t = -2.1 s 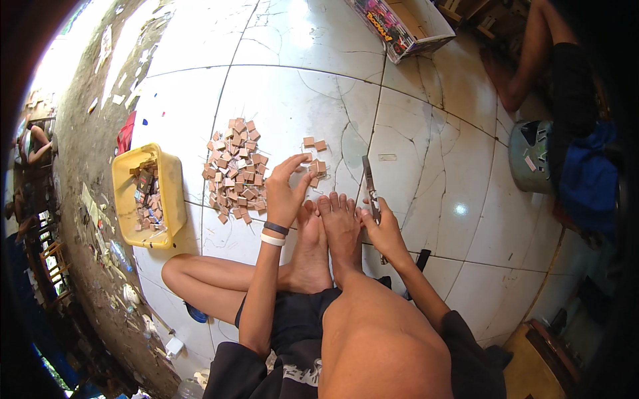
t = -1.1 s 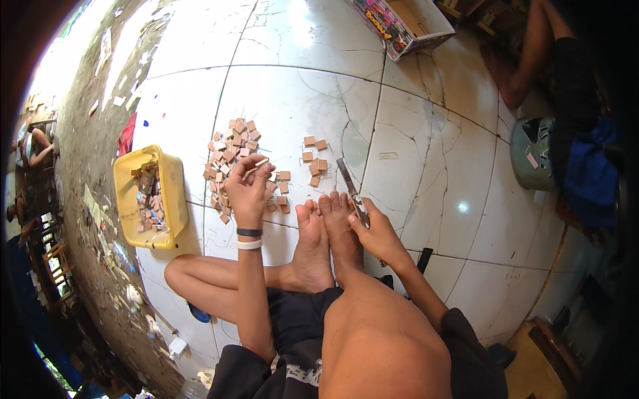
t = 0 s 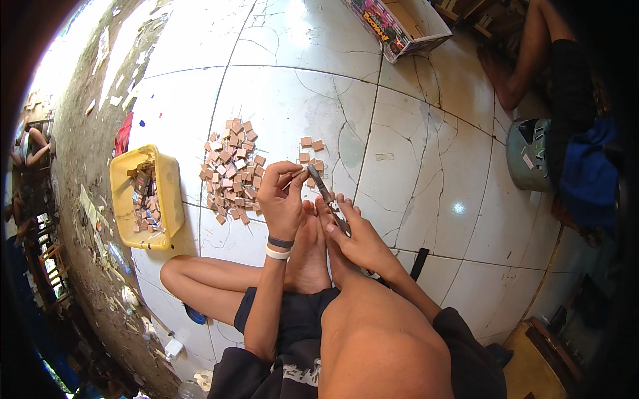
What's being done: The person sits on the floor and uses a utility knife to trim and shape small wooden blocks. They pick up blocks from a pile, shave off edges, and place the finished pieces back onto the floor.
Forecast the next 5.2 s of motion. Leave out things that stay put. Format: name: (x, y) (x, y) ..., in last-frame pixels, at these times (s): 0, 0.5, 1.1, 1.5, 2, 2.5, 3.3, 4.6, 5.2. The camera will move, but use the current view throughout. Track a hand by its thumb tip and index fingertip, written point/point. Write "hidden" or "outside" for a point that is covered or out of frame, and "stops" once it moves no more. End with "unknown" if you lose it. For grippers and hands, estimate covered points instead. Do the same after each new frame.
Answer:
metal pliers-like cutting tool: (329, 200) (327, 199) (318, 189) (331, 190) (330, 195) (330, 195) (333, 207) (344, 206) (346, 209)
small square wooden block: (298, 173) (298, 172) (286, 165) (282, 166) (290, 170) (291, 171) (293, 169) (310, 175) (318, 187)
left hand: (302, 173)/(297, 167) (302, 174)/(297, 163) (287, 166)/(284, 158) (275, 165)/(279, 164) (284, 169)/(286, 167) (284, 169)/(286, 165) (284, 172)/(295, 167) (313, 178)/(316, 170) (318, 190)/(322, 180)
right hand: (329, 228)/(336, 195) (327, 225)/(334, 201) (326, 211)/(332, 193) (337, 212)/(339, 184) (333, 215)/(335, 188) (331, 215)/(332, 190) (333, 229)/(324, 208) (342, 230)/(335, 219) (342, 230)/(348, 231)

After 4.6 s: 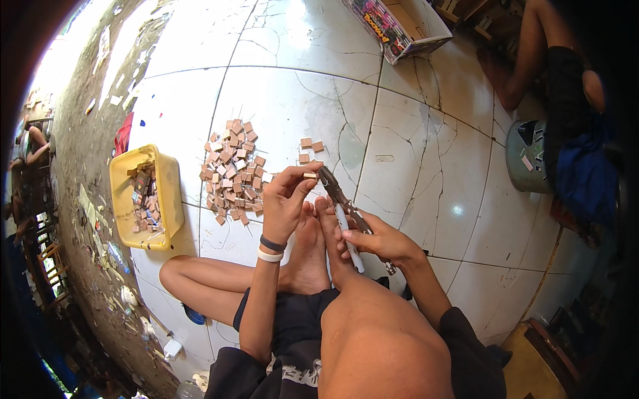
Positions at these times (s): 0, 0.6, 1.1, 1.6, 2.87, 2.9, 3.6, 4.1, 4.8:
metal pliers-like cutting tool: (343, 207) (345, 211) (371, 188) (369, 187) (341, 197) (339, 197) stops
small square wooden block: (310, 176) (317, 188) (311, 151) stops
small square wooden block: hidden (281, 178) (277, 173) (286, 168) (288, 145) stops
small square wooden block: hidden hidden hidden hidden (292, 180) (296, 179) (308, 176) stops
left hand: (312, 179)/(316, 171) (318, 191)/(322, 181) (285, 168)/(281, 160) (288, 173)/(287, 162) (293, 181)/(293, 173) (297, 181)/(298, 173) (312, 178)/(313, 168) stops
right hand: (342, 231)/(335, 220) (341, 231)/(348, 232) (364, 205)/(369, 193) (362, 203)/(367, 192) (348, 220)/(350, 202) (346, 222)/(348, 202) (341, 225)/(344, 201) stops

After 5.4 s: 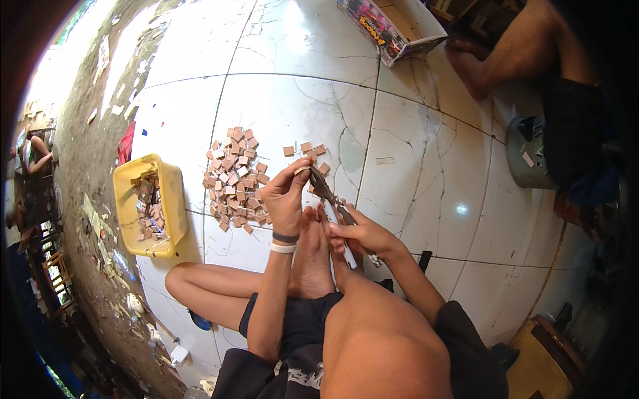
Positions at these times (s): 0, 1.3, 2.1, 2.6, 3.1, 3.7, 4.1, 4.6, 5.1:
small square wooden block: (302, 171) (302, 176) (302, 176) (298, 179) (298, 178) (291, 178) (287, 179) (290, 179) (290, 185)
left hand: (307, 171)/(306, 159) (296, 171)/(304, 169) (298, 174)/(306, 173) (306, 179)/(305, 170) (309, 181)/(304, 169) (304, 180)/(299, 166) (302, 179)/(296, 169) (304, 181)/(297, 168) (303, 185)/(308, 166)
right hand: (326, 224)/(321, 200) (343, 222)/(340, 179) (346, 225)/(340, 185) (343, 227)/(339, 185) (339, 224)/(341, 183) (343, 225)/(337, 182) (335, 226)/(334, 184) (337, 227)/(337, 184) (338, 242)/(332, 198)

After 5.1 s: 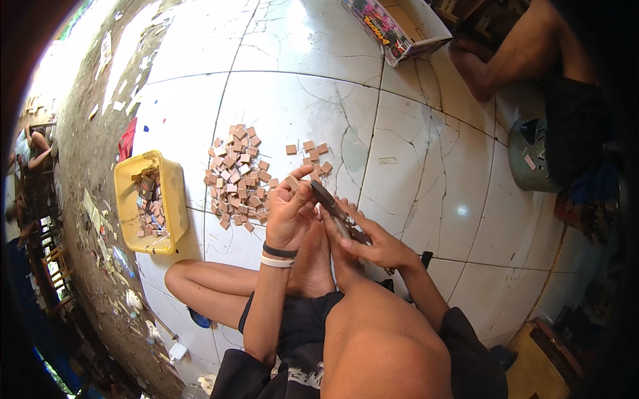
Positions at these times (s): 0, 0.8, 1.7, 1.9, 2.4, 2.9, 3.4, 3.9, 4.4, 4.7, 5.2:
metal pliers-like cutting tool: (340, 216) (348, 210) (349, 208) (349, 209) (355, 203) (368, 189) (350, 190) (335, 199) stops
small square wooden block: (293, 184) (306, 175) (318, 180) (318, 181) (318, 188) (304, 164) stops
small square wooden block: hidden hidden hidden hidden hidden (255, 166) (274, 168) (303, 172) stops
left hand: (305, 183)/(310, 165) (306, 180)/(304, 174) (316, 184)/(314, 177) (317, 186)/(315, 179) (318, 189)/(318, 182) (258, 181)/(265, 169) (274, 171)/(272, 164) (304, 175)/(300, 168) stops
right hand: (339, 241)/(334, 197) (346, 234)/(341, 201) (349, 236)/(341, 204) (347, 237)/(338, 226) (357, 223)/(362, 212) (364, 208)/(370, 190) (349, 214)/(355, 191) (334, 225)/(338, 201) (333, 226)/(336, 202) (333, 226)/(334, 202) (331, 225)/(330, 199)

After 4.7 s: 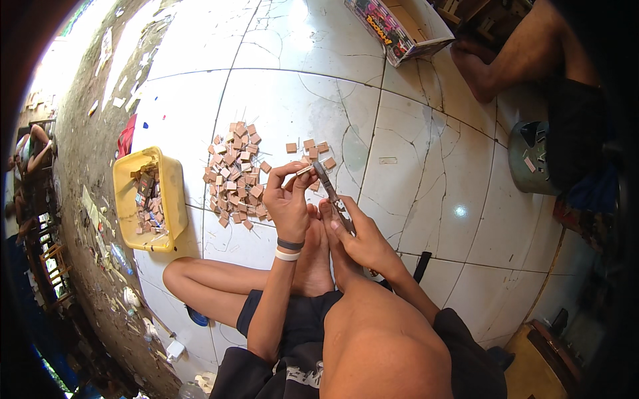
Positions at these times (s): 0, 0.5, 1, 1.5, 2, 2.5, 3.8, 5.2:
metal pliers-like cutting tool: (333, 198) (331, 197) (312, 188) (327, 185) (326, 194) (330, 195) (325, 202) (329, 206)
small square wooden block: (304, 171) (300, 170) (285, 163) (275, 165) (288, 170) (292, 173) (281, 177) (289, 175)
left hand: (305, 172)/(300, 167) (302, 173)/(296, 168) (286, 166)/(284, 158) (270, 168)/(271, 163) (283, 172)/(285, 168) (286, 175)/(287, 172) (290, 176)/(300, 174) (301, 174)/(309, 168)
right hand: (333, 225)/(334, 201) (331, 224)/(330, 198) (317, 217)/(323, 186) (326, 212)/(332, 178) (329, 218)/(328, 183) (332, 214)/(331, 185) (329, 220)/(328, 183) (327, 231)/(328, 199)

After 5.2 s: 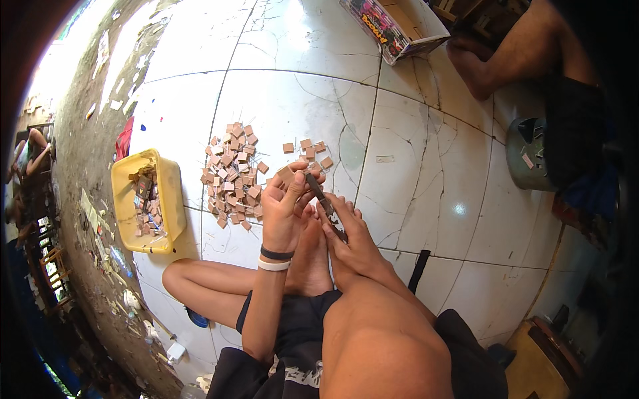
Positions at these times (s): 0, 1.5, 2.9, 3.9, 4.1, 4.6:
metal pliers-like cutting tool: (326, 205) (349, 210) (355, 194) (536, 326) (525, 354) (498, 339)
small square wooden block: (286, 175) (316, 180) (314, 195) hidden hidden hidden
left hand: (298, 174)/(306, 168) (321, 184)/(320, 173) (311, 198)/(316, 189) (273, 176)/(271, 164) (278, 174)/(273, 167) (269, 172)/(267, 167)
right hand: (325, 230)/(326, 198) (346, 231)/(335, 218) (355, 215)/(366, 201) (542, 322)/(562, 284) unknown

